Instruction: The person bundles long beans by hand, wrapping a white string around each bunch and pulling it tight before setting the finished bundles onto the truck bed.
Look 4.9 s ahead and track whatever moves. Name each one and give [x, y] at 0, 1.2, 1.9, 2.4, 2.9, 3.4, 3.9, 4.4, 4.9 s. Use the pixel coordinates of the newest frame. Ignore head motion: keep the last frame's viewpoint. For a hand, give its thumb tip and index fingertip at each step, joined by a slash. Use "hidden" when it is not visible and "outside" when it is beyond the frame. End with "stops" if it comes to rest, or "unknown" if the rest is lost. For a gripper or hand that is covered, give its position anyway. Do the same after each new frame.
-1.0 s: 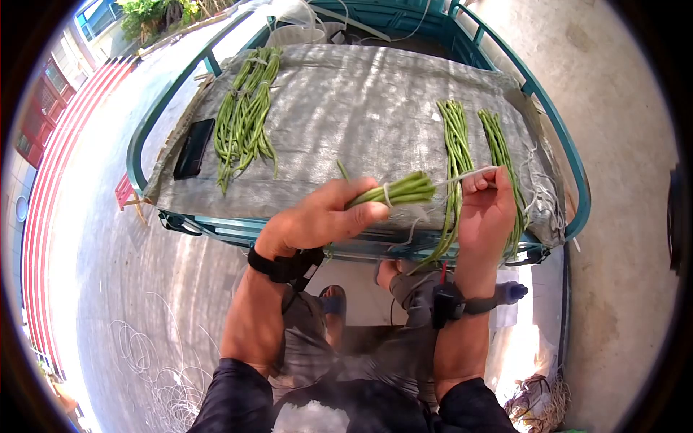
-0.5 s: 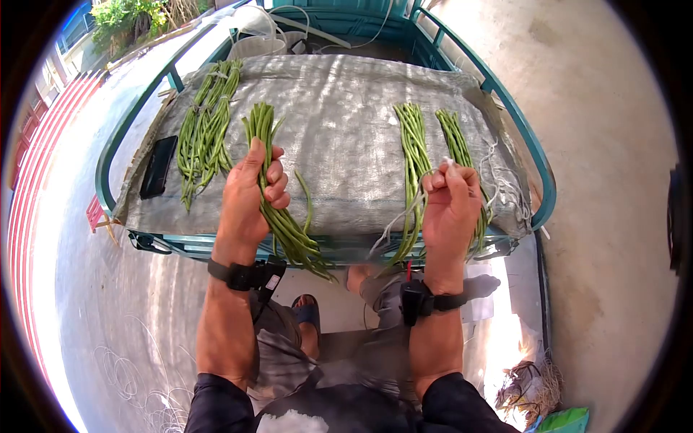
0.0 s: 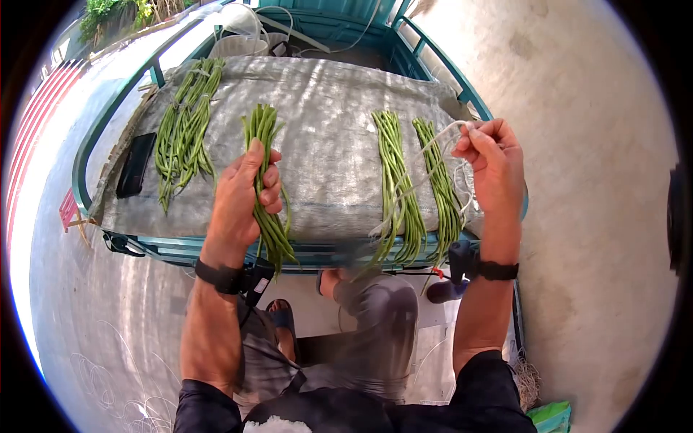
bunch of long green beans: [264, 193] [282, 191] [278, 192] [255, 190] [310, 163] [340, 179] [339, 181] [340, 182] [336, 178]
left hand: [255, 142]/[275, 157] [276, 145]/[301, 165] [267, 144]/[298, 162] [229, 139]/[264, 143] [245, 137]/[295, 117] [317, 194]/[310, 188] [314, 202]/[299, 213] [305, 204]/[298, 196] [326, 227]/[324, 202]
right hand: [475, 130]/[479, 133] [446, 142]/[445, 129] [411, 119]/[403, 120] [258, 240]/[259, 228] [293, 169]/[292, 169] [328, 145]/[326, 150] [323, 141]/[323, 146] [336, 147]/[345, 135] [311, 129]/[304, 122]

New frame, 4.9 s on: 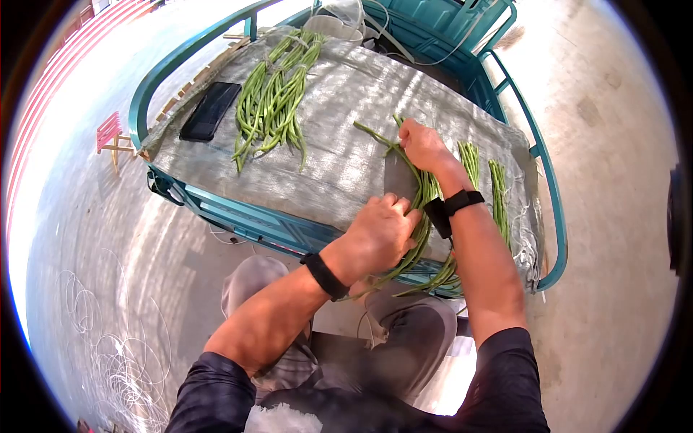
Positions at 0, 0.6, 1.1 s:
left hand: [408, 242]/[413, 218] [410, 240]/[409, 223] [392, 201]/[395, 196]
right hand: [410, 141]/[403, 131] [420, 138]/[415, 123] [472, 149]/[464, 143]

